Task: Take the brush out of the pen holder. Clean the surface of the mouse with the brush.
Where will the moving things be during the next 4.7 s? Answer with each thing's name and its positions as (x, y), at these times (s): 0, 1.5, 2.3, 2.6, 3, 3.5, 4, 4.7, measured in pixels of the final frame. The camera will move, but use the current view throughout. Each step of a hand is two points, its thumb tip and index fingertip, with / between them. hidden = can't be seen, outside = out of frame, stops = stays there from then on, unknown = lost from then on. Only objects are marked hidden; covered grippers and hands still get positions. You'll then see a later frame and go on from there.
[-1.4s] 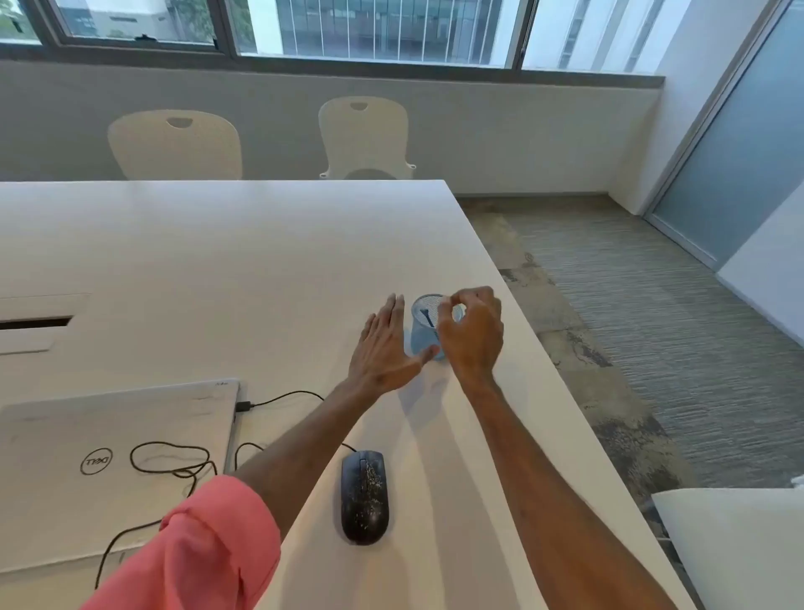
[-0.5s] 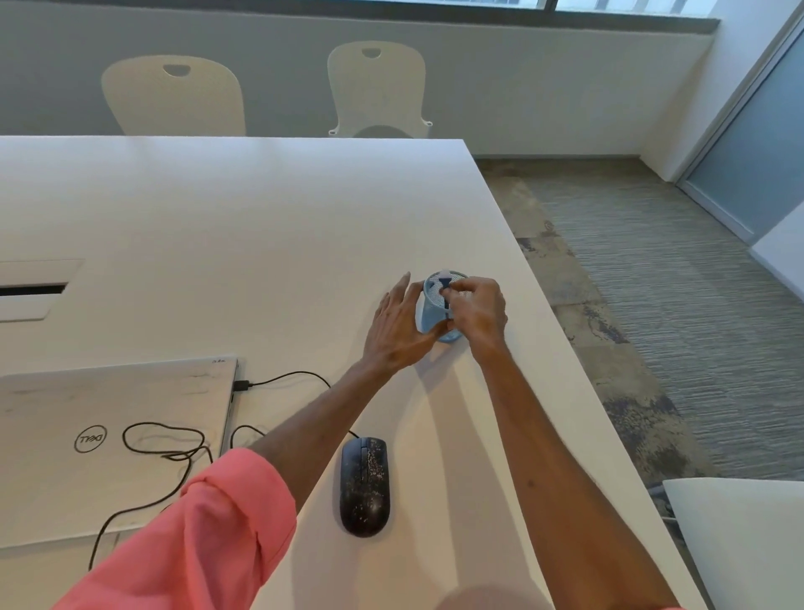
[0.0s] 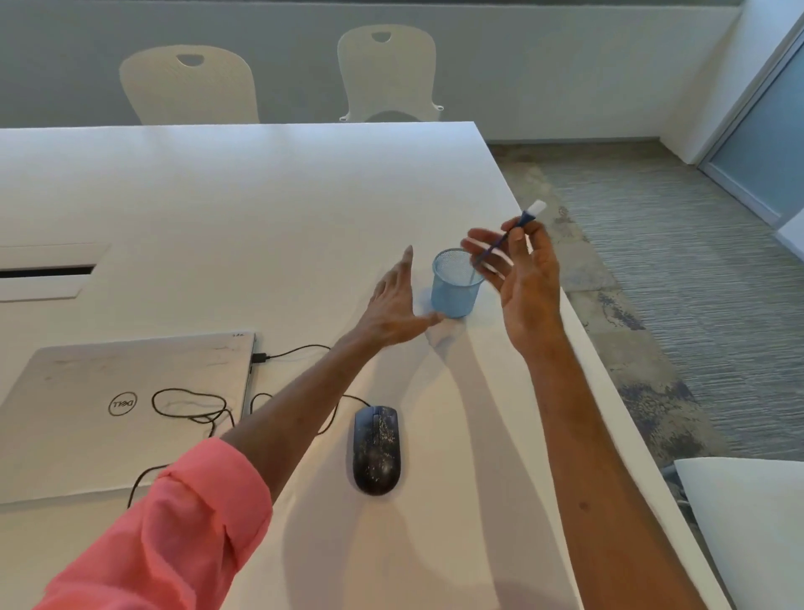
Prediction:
small blue brush with white bristles: (513, 231) (439, 390) (452, 420) (457, 474) (455, 607) outside outside outside
black wired computer mouse: (376, 449) (376, 449) (383, 472) (389, 538) outside outside outside outside
left hand: (441, 315)/(405, 248) (394, 511)/(366, 392) (404, 531)/(370, 421) (404, 608)/(380, 478) outside/(377, 565) outside outside outside
right hand: (512, 232)/(499, 232) (469, 390)/(453, 393) (473, 407)/(463, 427) (485, 454)/(482, 481) (489, 589)/outside outside outside outside

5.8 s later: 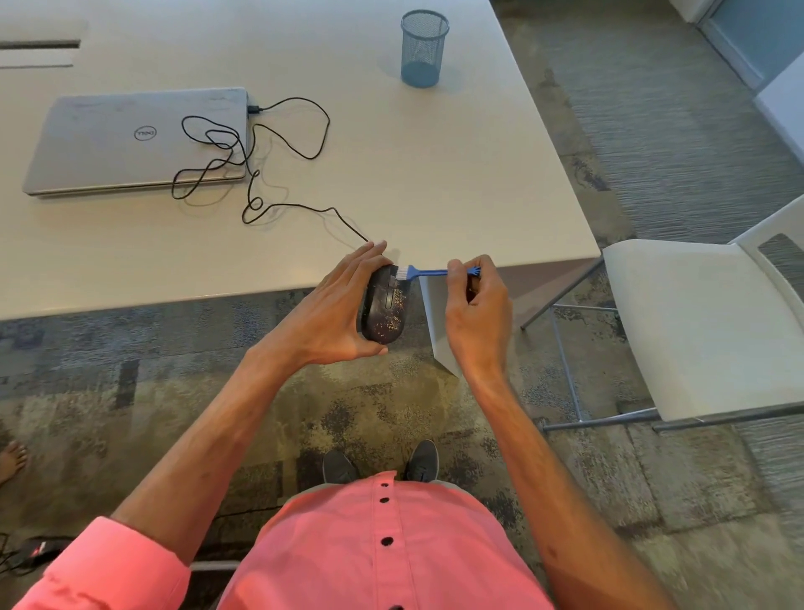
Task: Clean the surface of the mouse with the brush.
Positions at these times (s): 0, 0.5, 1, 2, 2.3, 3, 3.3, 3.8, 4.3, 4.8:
small blue brush with white bristles: (437, 273) (447, 275) (450, 271) (450, 282) (434, 294) (453, 301) (439, 294) stops
black wired computer mouse: (384, 304) (384, 300) (385, 299) (389, 296) (388, 295) (390, 293) (395, 293) (394, 290) (389, 284) (388, 284)
left hand: (395, 351)/(389, 253) (397, 346)/(388, 248) (401, 343)/(389, 247) (403, 342)/(388, 246) (403, 341)/(387, 244) (407, 339)/(387, 242) (411, 339)/(391, 242) (411, 336)/(391, 241) (407, 332)/(384, 235) (407, 331)/(384, 236)
right hand: (454, 263)/(456, 285) (461, 265)/(463, 285) (464, 259)/(469, 284) (467, 274)/(460, 284) (452, 284)/(445, 299) (467, 288)/(461, 303) (457, 286)/(450, 298) (456, 281)/(451, 294) (456, 285)/(449, 294) (459, 289)/(453, 298)

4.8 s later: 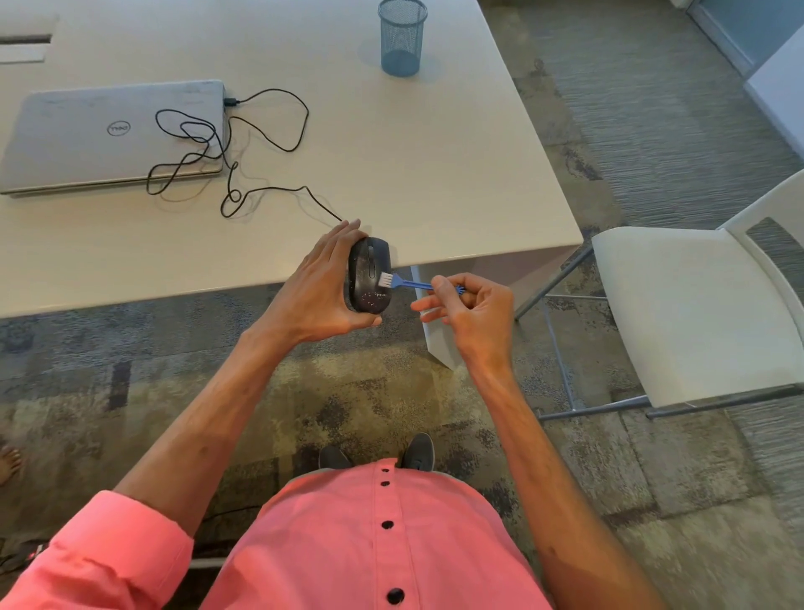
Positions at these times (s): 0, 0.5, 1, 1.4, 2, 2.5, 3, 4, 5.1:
small blue brush with white bristles: (420, 285) (441, 285) (437, 298) (427, 303) (439, 293) (437, 284) (395, 297) (407, 262) (406, 269)
black wired computer mouse: (368, 275) (370, 273) (371, 274) (378, 277) (367, 265) (372, 259) (385, 266) (377, 248) (400, 266)
left hand: (388, 322)/(362, 227) (392, 320)/(361, 225) (394, 319)/(360, 225) (403, 318)/(365, 228) (393, 309)/(352, 220) (395, 304)/(356, 216) (409, 302)/(362, 225) (390, 279)/(356, 207) (426, 290)/(384, 223)
right hand: (438, 278)/(433, 287) (458, 277)/(451, 287) (450, 289)/(444, 298) (441, 297)/(439, 302) (453, 288)/(449, 294) (449, 283)/(445, 282) (400, 301)/(401, 308) (409, 262)/(412, 262) (418, 274)/(417, 282)

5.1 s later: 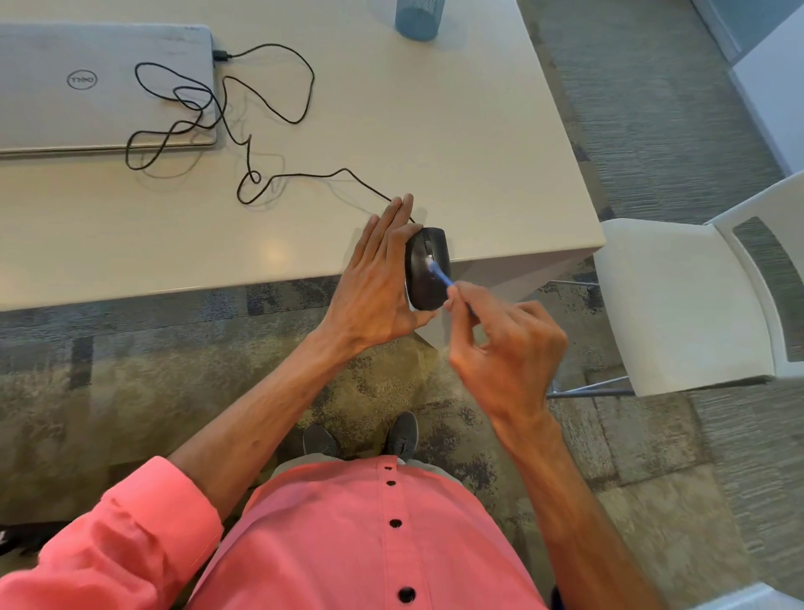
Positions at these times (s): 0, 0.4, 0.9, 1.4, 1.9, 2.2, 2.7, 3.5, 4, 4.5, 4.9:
small blue brush with white bristles: (446, 280) (418, 312) (421, 311) (438, 286) (449, 266) (433, 293) (435, 309) (432, 255) (435, 250) (469, 244) (465, 266)
black wired computer mouse: (427, 268) (432, 272) (435, 272) (440, 275) (439, 282) (436, 283) (435, 264) (430, 252) stops
left hand: (455, 296)/(409, 219) (457, 306)/(418, 225) (451, 302)/(422, 226) (448, 299)/(429, 227) (453, 311)/(428, 232) (453, 312)/(426, 234) (460, 301)/(421, 211) (447, 286)/(415, 199) (447, 280)/(412, 190) (450, 285)/(413, 195) (449, 288)/(411, 197)
right hand: (459, 287)/(458, 295) (435, 308)/(434, 334) (434, 306)/(434, 325) (448, 302)/(447, 288) (464, 281)/(463, 266) (454, 293)/(451, 296) (458, 309)/(458, 321) (457, 274)/(447, 259) (453, 271)/(449, 251) (485, 243)/(476, 241) (476, 252)/(467, 262)

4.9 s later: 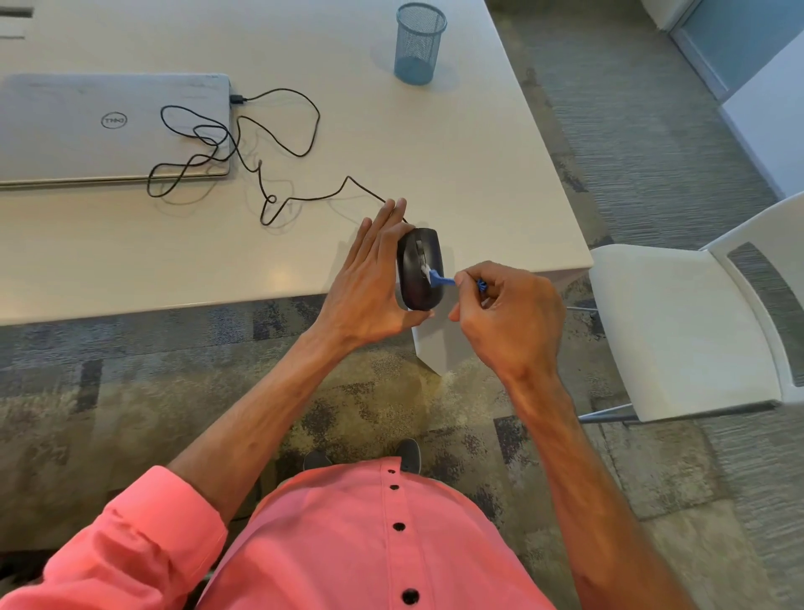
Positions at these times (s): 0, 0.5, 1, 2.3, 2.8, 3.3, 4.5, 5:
small blue brush with white bristles: (452, 282) (448, 269) (441, 257) (442, 287) (442, 262) (437, 234) (423, 249) (440, 249)
black wired computer mouse: (420, 268) (420, 272) (418, 271) (417, 266) (416, 269) (421, 262) (417, 252) (415, 243)
left hand: (441, 304)/(404, 220) (439, 307)/(404, 221) (436, 303)/(403, 222) (438, 300)/(401, 217) (430, 295)/(404, 220) (433, 288)/(410, 213) (437, 289)/(398, 205) (437, 286)/(397, 199)
right hand: (462, 268)/(455, 278) (455, 255)/(450, 264) (445, 250)/(445, 250) (455, 270)/(448, 280) (454, 252)/(448, 260) (447, 242)/(441, 233) (441, 262)/(434, 251) (461, 259)/(452, 249)

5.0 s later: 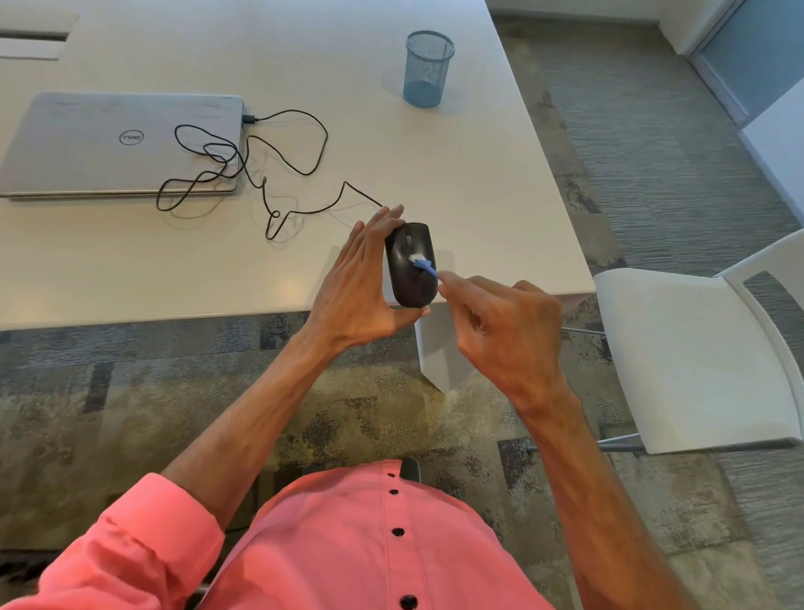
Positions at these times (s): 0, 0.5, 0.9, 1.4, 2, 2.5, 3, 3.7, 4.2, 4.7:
small blue brush with white bristles: (431, 272) (428, 283) (444, 288) (457, 277) (438, 255) (452, 309) (446, 308) (436, 285) (421, 278) (415, 275)
black wired computer mouse: (411, 264) (409, 265) (412, 265) (406, 272) (408, 279) (407, 282) (398, 279) (389, 277) (389, 269) (392, 266)
left hand: (431, 307)/(394, 220) (430, 304)/(396, 225) (436, 308)/(402, 222) (424, 316)/(395, 229) (439, 318)/(391, 227) (433, 325)/(389, 231) (423, 321)/(381, 229) (417, 316)/(375, 227) (415, 302)/(373, 219) (415, 298)/(378, 216)
right hand: (452, 283)/(444, 272) (451, 298)/(439, 281) (463, 291)/(454, 291) (473, 283)/(465, 275) (453, 260)/(446, 251) (466, 291)/(460, 300) (460, 296)/(455, 304) (454, 277)/(446, 281) (432, 270)/(425, 277) (424, 265)/(421, 278)

